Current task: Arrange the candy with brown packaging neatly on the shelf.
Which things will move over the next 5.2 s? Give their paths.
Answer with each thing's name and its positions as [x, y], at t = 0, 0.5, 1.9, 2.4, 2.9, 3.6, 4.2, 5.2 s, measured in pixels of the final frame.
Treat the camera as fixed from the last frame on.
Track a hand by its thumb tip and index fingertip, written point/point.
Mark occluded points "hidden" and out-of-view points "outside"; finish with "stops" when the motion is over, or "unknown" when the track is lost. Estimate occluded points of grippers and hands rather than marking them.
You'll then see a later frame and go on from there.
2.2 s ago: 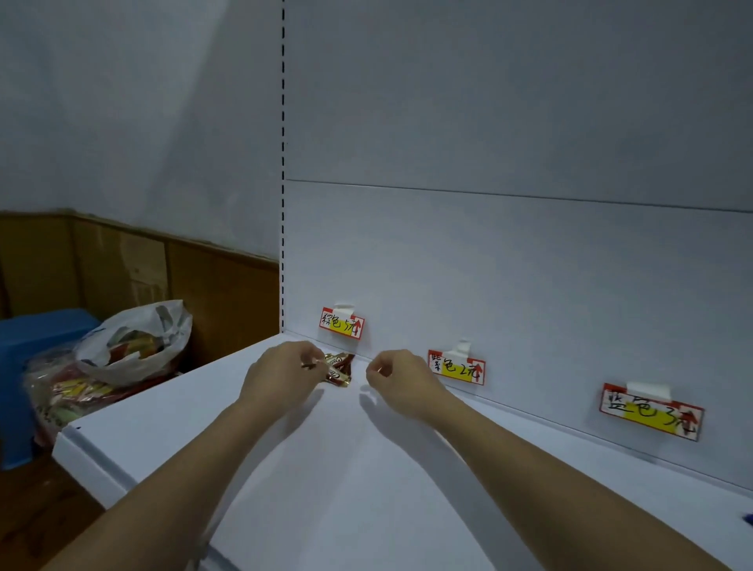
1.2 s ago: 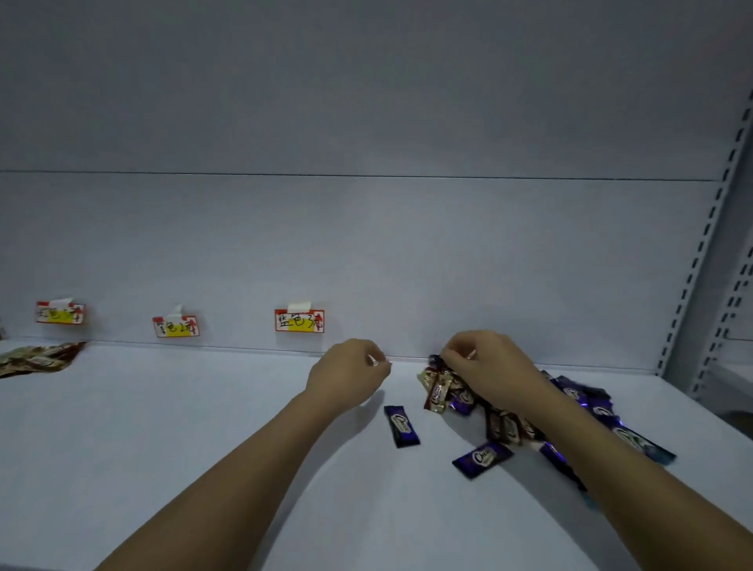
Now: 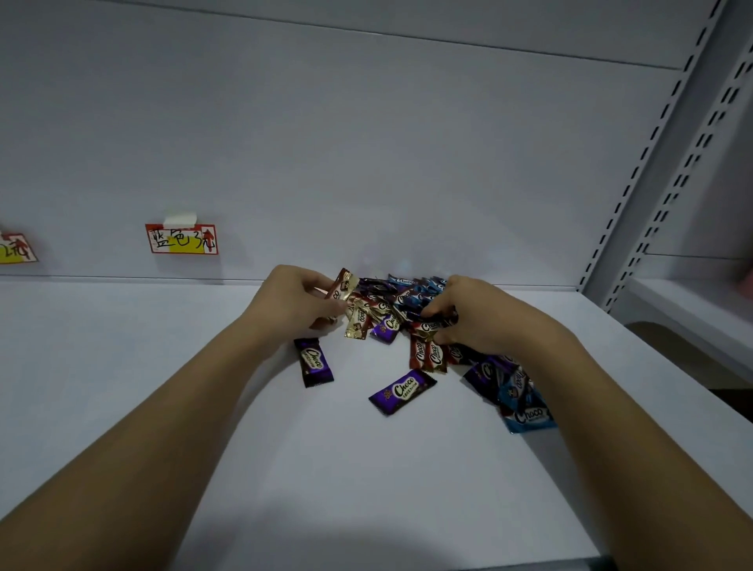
bunch of brown candy packets: [341, 290] [360, 312] [362, 293] [363, 295] [364, 292] [269, 275] outside outside
bunch of brown candy packets: [425, 326] [419, 327] [420, 333] [409, 332] [404, 338] [341, 277] outside outside
left hand: [347, 306]/[345, 297] [372, 321]/[356, 316] [366, 310]/[352, 301] [367, 310]/[354, 300] [361, 309]/[364, 298] [270, 290]/[273, 279] outside outside
right hand: [431, 335]/[417, 310] [421, 329]/[405, 311] [423, 346]/[415, 314] [410, 349]/[400, 305] [415, 349]/[404, 321] [345, 287]/[336, 277] [24, 322]/outside outside

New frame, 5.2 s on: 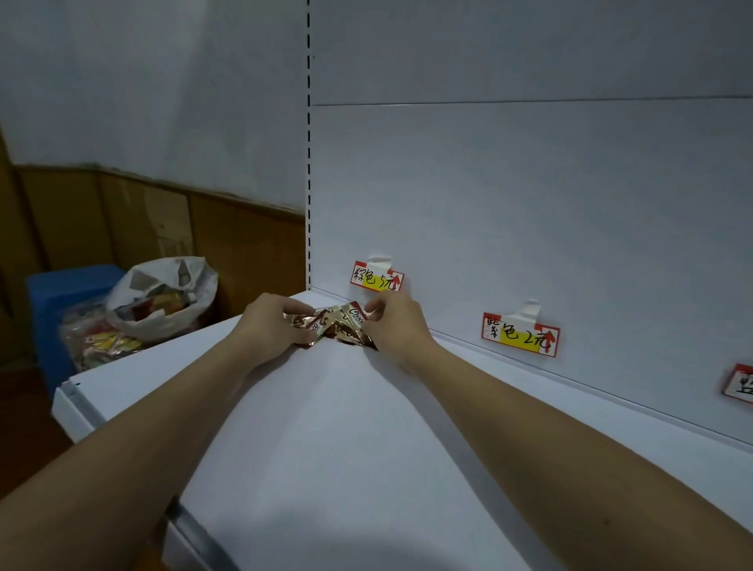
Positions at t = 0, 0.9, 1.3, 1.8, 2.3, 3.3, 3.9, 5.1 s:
left hand: [317, 333]/[314, 312] [694, 449]/[608, 411] outside outside unknown
right hand: [370, 323]/[365, 311] outside/[709, 450] outside outside unknown

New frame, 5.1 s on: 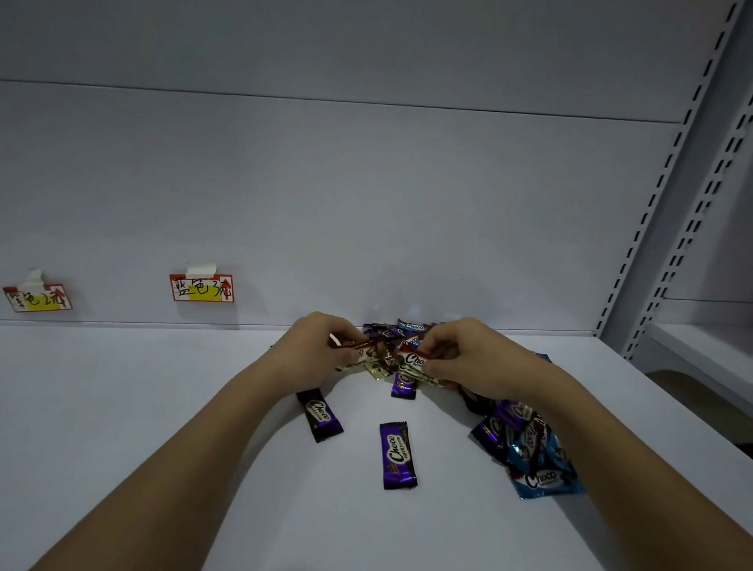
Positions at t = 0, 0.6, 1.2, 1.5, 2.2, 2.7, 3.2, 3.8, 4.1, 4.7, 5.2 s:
bunch of brown candy packets: [355, 352] [313, 317] outside outside outside outside hidden hidden hidden hidden hidden
bunch of brown candy packets: [415, 364] [367, 327] [63, 348] outside outside outside hidden hidden hidden hidden hidden
bunch of brown candy packets: hidden hidden hidden hidden hidden hidden hidden [377, 362] [373, 362] [365, 361] [331, 371]
left hand: [360, 350]/[367, 342] [312, 325]/[310, 313] outside outside outside outside outside/[1, 351] [371, 335]/[372, 329] [404, 348]/[402, 355] [362, 367]/[382, 336] [333, 349]/[332, 332]
right hand: [420, 362]/[415, 361] [371, 334]/[367, 330] [85, 355]/[74, 347] outside outside outside [49, 364]/[57, 380] [430, 323]/[420, 327] [490, 316]/[475, 315] [429, 362]/[414, 360] [409, 352]/[385, 348]

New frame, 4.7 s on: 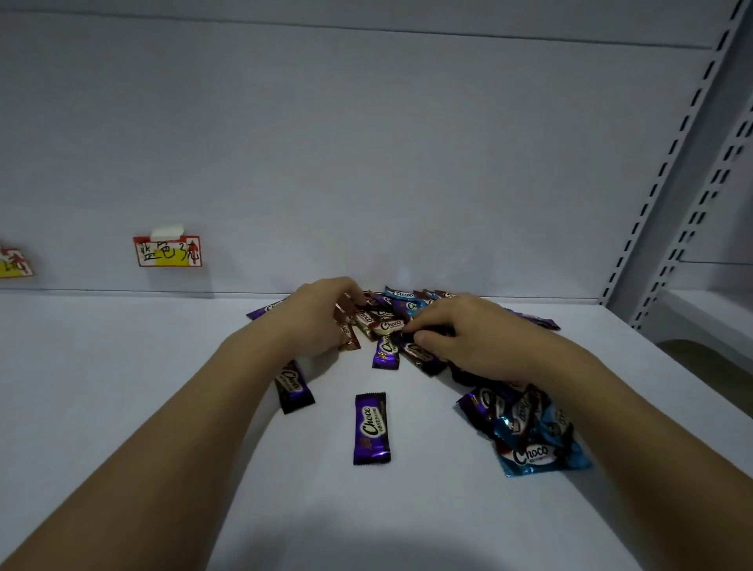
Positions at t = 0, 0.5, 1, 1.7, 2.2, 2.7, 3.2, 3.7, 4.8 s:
bunch of brown candy packets: [346, 330] [310, 340] [319, 328] [376, 324] [335, 334] [318, 334] [292, 260] [300, 272] [285, 276]
bunch of brown candy packets: [388, 326] [385, 313] [382, 298] [403, 277] [403, 287] [369, 308] [343, 323] [349, 326] [346, 275]
left hand: [343, 335]/[365, 302] [311, 316]/[311, 298] [334, 339]/[330, 299] [386, 324]/[381, 305] [335, 335]/[328, 317] [311, 341]/[311, 320] [295, 273]/[289, 261] [295, 280]/[297, 270] [286, 292]/[280, 280]
right hand: [413, 329]/[398, 328] [394, 319]/[369, 315] [373, 295]/[378, 291] [400, 264]/[405, 262] [405, 280]/[407, 272] [374, 303]/[371, 303] [347, 314]/[341, 308] [350, 319]/[346, 299] [349, 270]/[343, 265]

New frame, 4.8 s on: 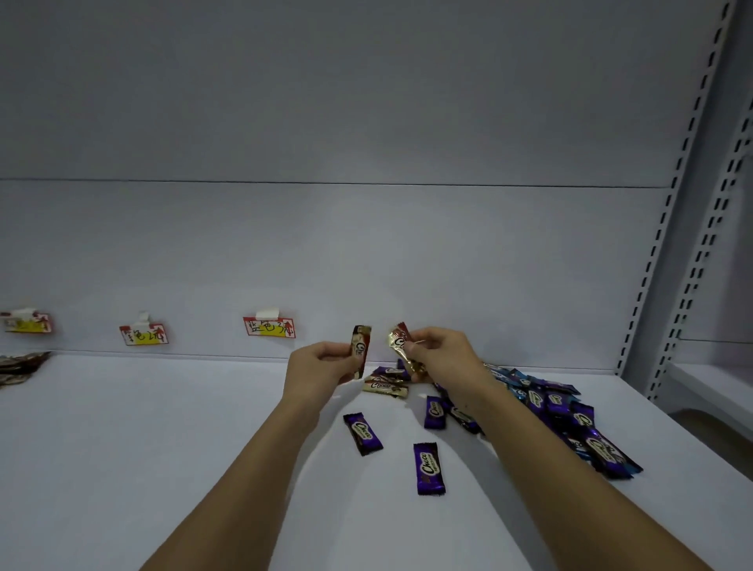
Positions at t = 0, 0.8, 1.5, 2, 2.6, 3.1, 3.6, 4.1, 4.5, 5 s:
bunch of brown candy packets: [360, 350] [59, 398] outside outside hidden hidden hidden hidden hidden hidden
bunch of brown candy packets: [405, 350] [154, 383] outside outside hidden hidden hidden hidden hidden hidden
brown candy packet: [384, 389] [384, 389] [384, 389] [384, 389] [384, 389] [387, 388] [391, 387] [369, 396] [371, 393] [374, 398]
brown candy packet: [389, 379] [389, 379] hidden hidden hidden hidden [400, 377] [402, 382] [404, 387] [406, 392]
left hand: [361, 362]/[357, 353] [53, 419]/[52, 403] outside outside [18, 360]/[18, 356] [296, 365]/[297, 363] [381, 375]/[388, 369] [355, 394]/[362, 389] [366, 386]/[374, 382] [367, 389]/[375, 379]
right hand: [407, 346]/[402, 342] [166, 389]/[155, 388] outside [6, 370]/[6, 368] [50, 369]/[62, 376] [328, 390]/[330, 405] [419, 380]/[406, 379] [423, 388]/[413, 394] [423, 387]/[408, 390] [411, 391]/[405, 372]

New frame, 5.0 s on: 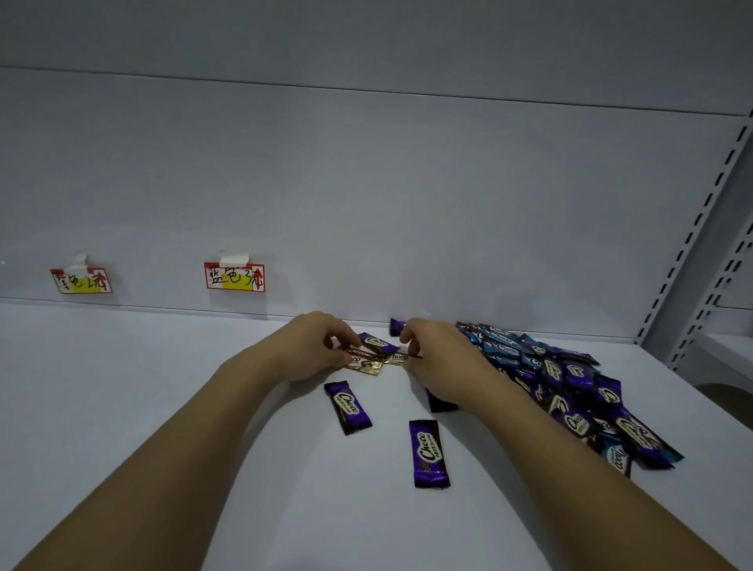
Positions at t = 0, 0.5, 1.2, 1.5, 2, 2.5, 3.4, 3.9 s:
brown candy packet: [362, 363] [366, 354] [435, 381] [502, 398] [418, 360] [362, 320] outside outside
brown candy packet: [400, 358] [465, 290] [503, 320] [551, 294] [497, 325] [421, 315] outside outside
left hand: [354, 353]/[364, 341] [355, 352]/[358, 343] [424, 366]/[429, 369] [486, 384]/[491, 390] [407, 350]/[409, 358] [347, 333]/[356, 319] outside outside
right hand: [407, 356]/[400, 335] [472, 297]/[461, 295] [510, 329]/[501, 330] [559, 299]/[544, 296] [500, 335]/[495, 338] [422, 318]/[418, 310] outside outside

